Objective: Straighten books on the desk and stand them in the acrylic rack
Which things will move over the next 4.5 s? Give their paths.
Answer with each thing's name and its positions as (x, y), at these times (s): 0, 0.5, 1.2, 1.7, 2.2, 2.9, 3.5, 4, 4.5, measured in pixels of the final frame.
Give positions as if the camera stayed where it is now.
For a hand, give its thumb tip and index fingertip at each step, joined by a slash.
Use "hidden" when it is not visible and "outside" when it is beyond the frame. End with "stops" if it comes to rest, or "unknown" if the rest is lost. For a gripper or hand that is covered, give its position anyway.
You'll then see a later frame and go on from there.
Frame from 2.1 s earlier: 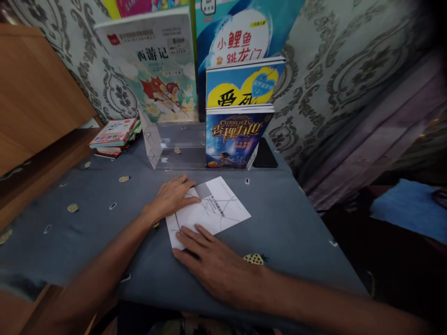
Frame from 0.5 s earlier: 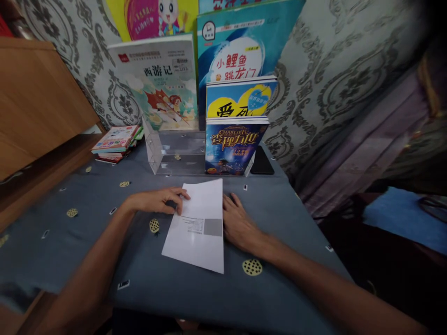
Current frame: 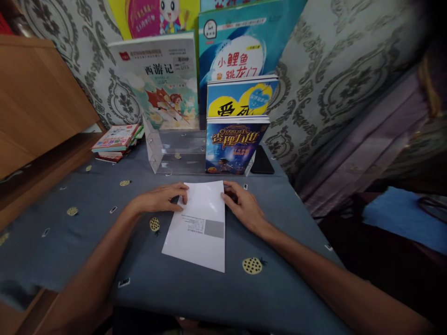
left hand: (182, 209)/(183, 206) (187, 206)/(184, 206) (189, 207)/(187, 202) (187, 206)/(183, 201) (187, 207)/(180, 203) (197, 200)/(204, 200) (202, 242)/(224, 252) (191, 219)/(202, 211) (187, 208)/(195, 198)
right hand: (223, 194)/(218, 183) (223, 200)/(217, 188) (224, 199)/(216, 189) (191, 195)/(187, 191) (205, 196)/(206, 190) (224, 196)/(221, 191) (224, 197)/(222, 191) (223, 197)/(221, 191) (193, 241)/(187, 235)

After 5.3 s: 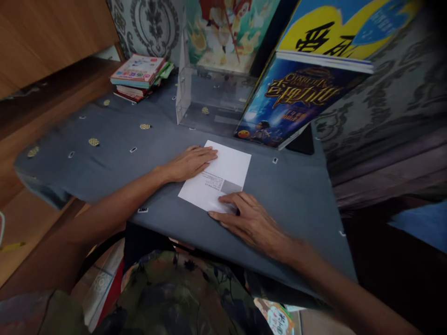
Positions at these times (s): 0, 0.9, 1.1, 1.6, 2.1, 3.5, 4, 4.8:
white book with gray line pattern: (217, 178) (216, 173) (218, 173) (230, 147) (218, 125) (213, 126) (208, 115) (214, 46)
left hand: (209, 164)/(218, 158) (189, 164)/(206, 170) (195, 165)/(209, 162) (203, 141)/(204, 140) (199, 131)/(197, 129) (192, 129)/(190, 128) (186, 116)/(185, 127) (179, 37)/(183, 9)
right hand: (222, 221)/(208, 215) (234, 177)/(227, 166) (236, 177)/(228, 168) (249, 162)/(235, 165) (235, 145)/(226, 143) (240, 133)/(230, 134) (238, 126)/(225, 130) (262, 56)/outside

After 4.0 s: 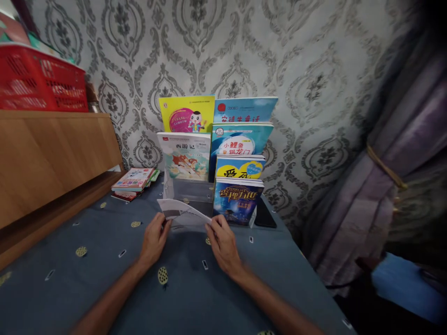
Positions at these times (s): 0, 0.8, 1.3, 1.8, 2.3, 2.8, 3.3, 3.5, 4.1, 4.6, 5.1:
white book with gray line pattern: (186, 217) (183, 188) (183, 181) (188, 166) (187, 160) (187, 159) (186, 158) (186, 159) (185, 152) stops
left hand: (171, 219)/(170, 226) (165, 182)/(166, 173) (165, 175)/(167, 168) (168, 163)/(170, 164) (166, 159)/(170, 162) (165, 158)/(169, 159) (164, 157)/(168, 160) (164, 156)/(167, 161) (165, 153)/(168, 157) (166, 156)/(169, 160) (166, 153)/(167, 160)
right hand: (207, 225)/(200, 227) (207, 191)/(197, 176) (208, 186)/(198, 170) (212, 171)/(204, 160) (210, 161)/(201, 157) (207, 159)/(198, 156) (206, 157)/(198, 154) (205, 156)/(197, 153) (205, 152)/(199, 154) (203, 154)/(199, 158) (204, 154)/(203, 159)

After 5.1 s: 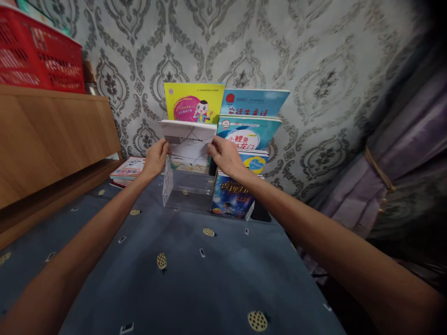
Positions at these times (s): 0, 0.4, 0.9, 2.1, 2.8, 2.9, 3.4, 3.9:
white book with gray line pattern: (189, 141) (191, 146) (191, 147) (190, 150) stops
left hand: (169, 143)/(169, 150) (169, 145)/(170, 152) (172, 139)/(173, 141) (170, 147)/(171, 148) (168, 140)/(168, 140) (167, 140)/(168, 140) (164, 145)/(164, 138) (168, 145)/(171, 146)
right hand: (208, 145)/(207, 150) (212, 146)/(208, 149) (214, 145)/(210, 147) (215, 143)/(211, 144) (211, 138)/(210, 134) (211, 138)/(210, 133) (212, 157)/(213, 146) (208, 199)/(205, 195)

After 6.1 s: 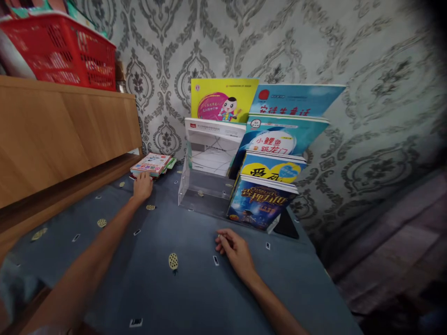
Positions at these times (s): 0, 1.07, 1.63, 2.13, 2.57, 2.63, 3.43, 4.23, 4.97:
orange-bordered picture puzzle book: (150, 164) (154, 162) (155, 162) (155, 162) (156, 163) (156, 163) (157, 166) (155, 175) (158, 203)
left hand: (151, 180)/(151, 173) (160, 174)/(155, 174) stops

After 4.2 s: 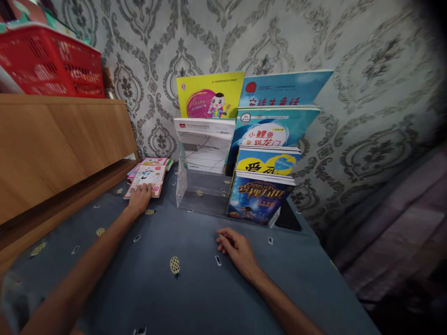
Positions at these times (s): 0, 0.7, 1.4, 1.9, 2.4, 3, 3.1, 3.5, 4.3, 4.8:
orange-bordered picture puzzle book: (147, 180) (153, 208) (151, 210) (154, 226) (186, 246) (188, 253) (191, 261) (216, 274) (217, 278) (216, 279)
left hand: (147, 192)/(151, 185) (158, 233)/(162, 219) (155, 196)/(153, 193) (155, 210)/(149, 208) (161, 252)/(152, 248) (168, 248)/(162, 240) (170, 257)/(163, 253) (195, 277)/(184, 284) (200, 225)/(205, 223) (201, 229)/(206, 224)
right hand: (219, 236)/(215, 235) (218, 236)/(214, 235) (218, 238)/(214, 236) (219, 239)/(212, 236) (222, 237)/(215, 235) (225, 237)/(218, 234) (226, 237)/(219, 233) (232, 234)/(224, 232) (236, 235)/(229, 233) (235, 236)/(229, 233)

